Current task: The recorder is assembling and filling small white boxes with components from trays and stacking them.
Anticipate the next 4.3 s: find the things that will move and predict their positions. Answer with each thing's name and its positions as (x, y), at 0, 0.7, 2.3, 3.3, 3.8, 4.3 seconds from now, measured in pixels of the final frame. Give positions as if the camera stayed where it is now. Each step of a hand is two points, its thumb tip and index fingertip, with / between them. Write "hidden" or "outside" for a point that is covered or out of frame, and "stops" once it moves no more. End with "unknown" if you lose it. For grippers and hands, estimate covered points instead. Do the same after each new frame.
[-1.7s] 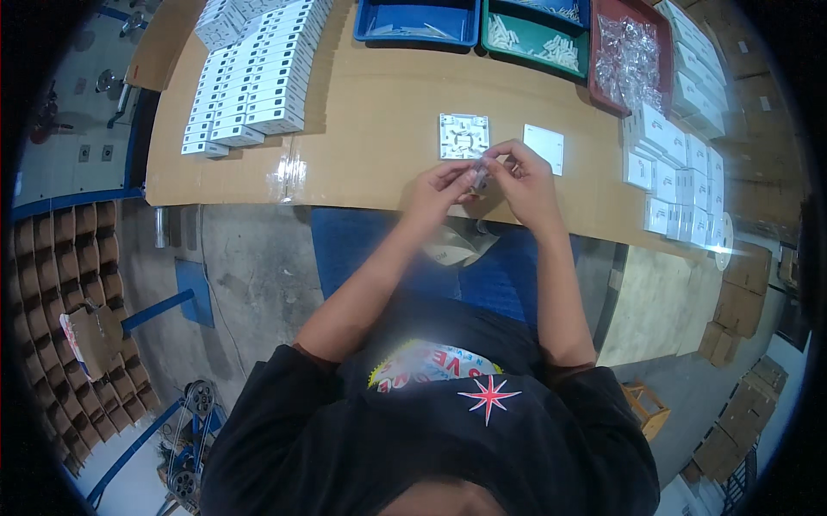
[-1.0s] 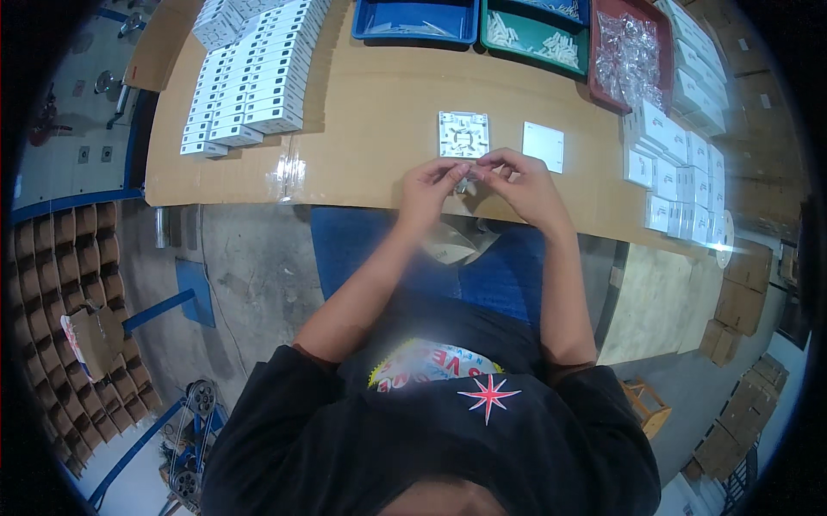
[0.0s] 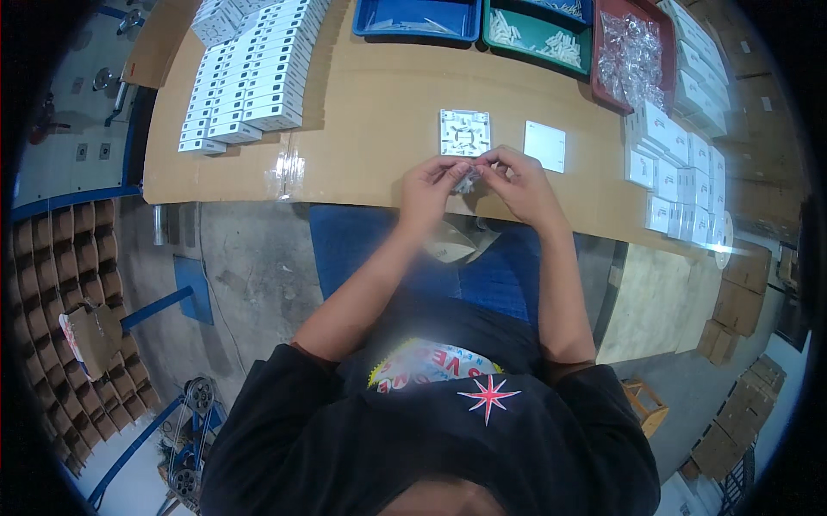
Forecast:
small clear bag of white parts: (468, 179) (473, 181) (466, 143) (462, 142) (463, 140) (461, 149)
left hand: (464, 167)/(467, 162) (470, 172)/(471, 168) (454, 146)/(455, 137) (450, 152)/(448, 137) (449, 152)/(445, 130) (457, 166)/(441, 129)
right hand: (480, 170)/(483, 166) (481, 174)/(481, 173) (477, 142)/(479, 135) (473, 168)/(476, 143) (482, 139)/(484, 124) outside

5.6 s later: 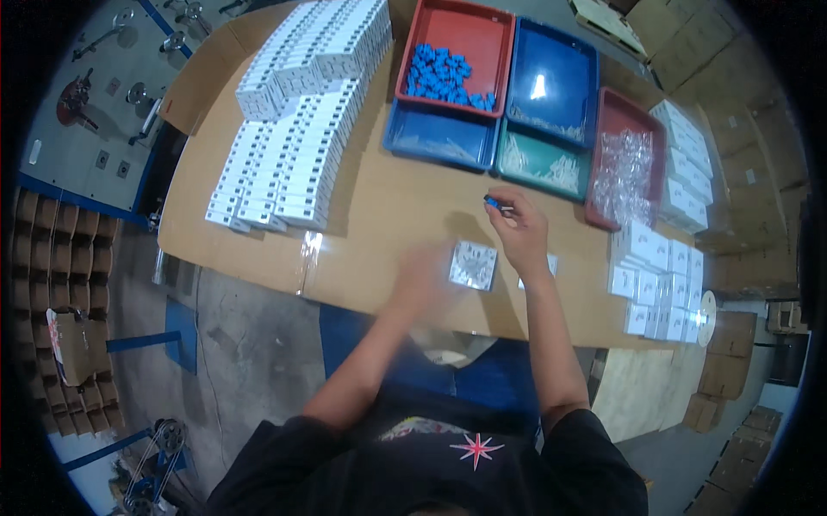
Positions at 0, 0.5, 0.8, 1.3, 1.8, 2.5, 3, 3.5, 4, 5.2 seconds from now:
white box base with insert: (473, 264) (470, 265) (471, 267) (470, 266) (470, 265) (470, 267) (469, 265) (472, 265) (463, 266) (451, 286)
white box lid with logo: (545, 270) (545, 270) (545, 270) (545, 270) (545, 270) (545, 270) (545, 270) (535, 272) (545, 286) (481, 286)
small blue component: (492, 203) (480, 262) (478, 257) (464, 250) (460, 248) (461, 250) (461, 250) (459, 249) (444, 252) (448, 270)
left hand: (466, 289)/(457, 240) (464, 289)/(454, 243) (465, 290)/(455, 244) (467, 291)/(456, 244) (466, 290)/(456, 244) (461, 289)/(454, 245) (460, 288)/(456, 243) (462, 289)/(454, 239) (463, 296)/(442, 240) (446, 270)/(458, 253)
right hand: (490, 207)/(492, 194) (473, 268)/(477, 255) (474, 269)/(478, 247) (467, 261)/(471, 248) (464, 260)/(465, 244) (461, 272)/(468, 242) (462, 272)/(465, 245) (531, 269)/(556, 259) (552, 274)/(535, 256) (499, 286)/(505, 262)

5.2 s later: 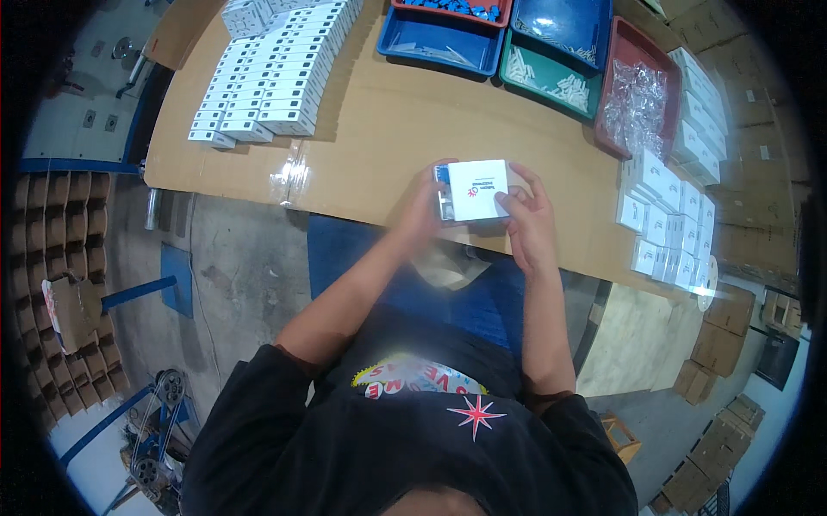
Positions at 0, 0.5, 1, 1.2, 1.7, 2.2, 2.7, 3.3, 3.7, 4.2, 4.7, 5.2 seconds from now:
white box lid with logo: (478, 190) (463, 193) (460, 194) (458, 196) (456, 196) (456, 196) (452, 197) (455, 197) (455, 196) (460, 199) (469, 209) (459, 199)
left hand: (440, 175)/(454, 160) (428, 163)/(459, 155) (429, 162)/(467, 168) (429, 163)/(468, 168) (429, 163)/(470, 167) (429, 164)/(467, 171) (435, 166)/(466, 165) (452, 190)/(468, 164) (450, 184)/(461, 172) (454, 187)/(467, 178) (465, 197)/(477, 189) (451, 181)/(467, 175)
right hand: (499, 195)/(505, 171) (472, 211)/(481, 171) (463, 225)/(467, 178) (459, 227)/(461, 182) (459, 227)/(461, 184) (459, 227)/(460, 185) (455, 228)/(456, 184) (475, 198)/(459, 194) (472, 199)/(459, 193) (478, 203)/(465, 194) (494, 195)/(476, 194) (463, 213)/(459, 195)

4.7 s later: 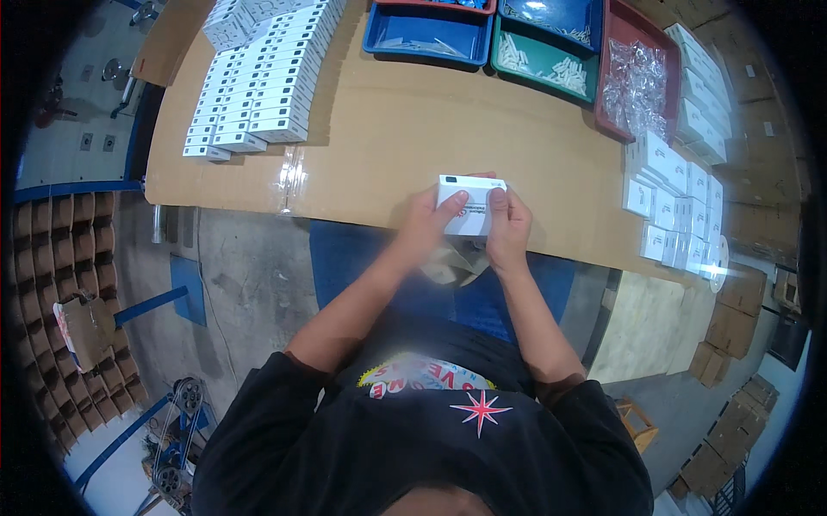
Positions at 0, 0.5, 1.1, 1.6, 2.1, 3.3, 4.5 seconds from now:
white box base with insert: hidden hidden hidden (456, 164) (303, 16) outside hidden
white box lid with logo: (469, 205) (459, 195) (457, 175) (457, 159) (305, 11) outside hidden
left hand: (464, 193)/(477, 183) (449, 177)/(466, 169) (454, 177)/(458, 161) (403, 190)/(415, 160) (346, 237)/(346, 239) (286, 255)/(329, 245) (335, 376)/(392, 399)
right hand: (494, 189)/(476, 188) (464, 209)/(459, 190) (466, 198)/(485, 179) (457, 183)/(466, 167) (318, 26)/(330, 10) (289, 13)/(303, 1) (431, 46)/(443, 48)

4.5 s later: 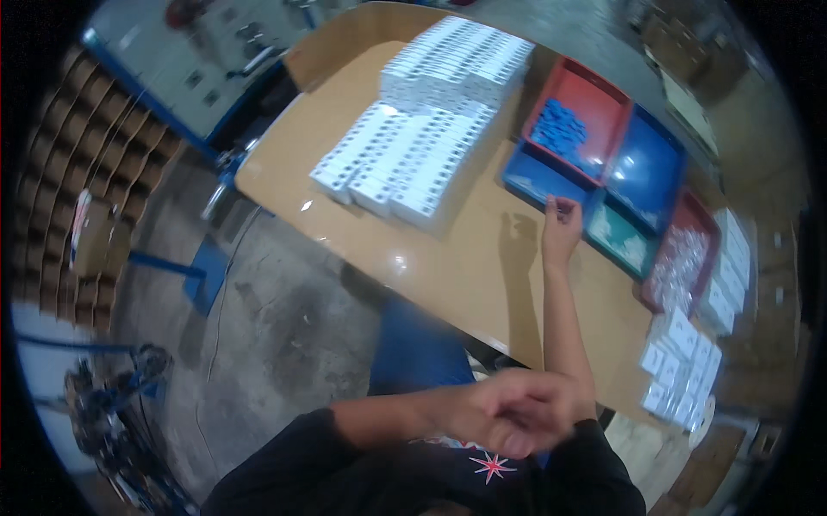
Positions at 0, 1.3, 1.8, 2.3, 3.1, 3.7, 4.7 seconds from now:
white box lid with logo: (680, 328) (680, 328) (678, 324) (660, 328) (560, 330) (550, 349) (541, 362)
left hand: (532, 421)/(529, 446) (481, 359)/(477, 361) (485, 361)/(481, 361) (531, 370)/(538, 369) (533, 316)/(541, 314) (538, 322)/(548, 331) (540, 345)/(550, 343)
right hand: (547, 197)/(553, 201) (655, 319)/(675, 318) (655, 323)/(669, 321) (631, 336)/(650, 329) (537, 344)/(554, 325) (530, 355)/(546, 334) (525, 357)/(532, 351)

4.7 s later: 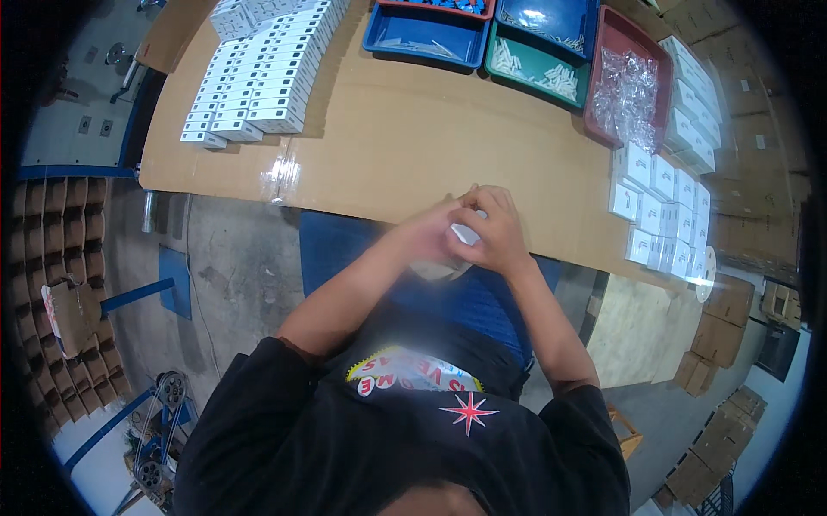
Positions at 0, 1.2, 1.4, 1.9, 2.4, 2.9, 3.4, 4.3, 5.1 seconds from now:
white box lid with logo: (467, 231) (467, 234) (467, 236) (482, 221) (524, 189) (521, 190) (523, 188) (527, 194) (527, 194)
white box base with insert: hidden hidden hidden (464, 207) (447, 178) (463, 173) stops
left hand: (476, 212)/(490, 208) (476, 205)/(490, 215) (478, 215)/(490, 220) (467, 175)/(490, 197) (441, 170)/(433, 146) (449, 200)/(434, 144) (439, 205)/(428, 151) (434, 196)/(420, 160) (424, 182)/(417, 155)
right hand: (454, 230)/(459, 220) (457, 232)/(458, 221) (457, 236)/(459, 223) (468, 222)/(486, 215) (510, 194)/(523, 198) (505, 204)/(511, 200) (517, 195)/(524, 190) (595, 111)/(604, 108) (577, 156)/(584, 146)

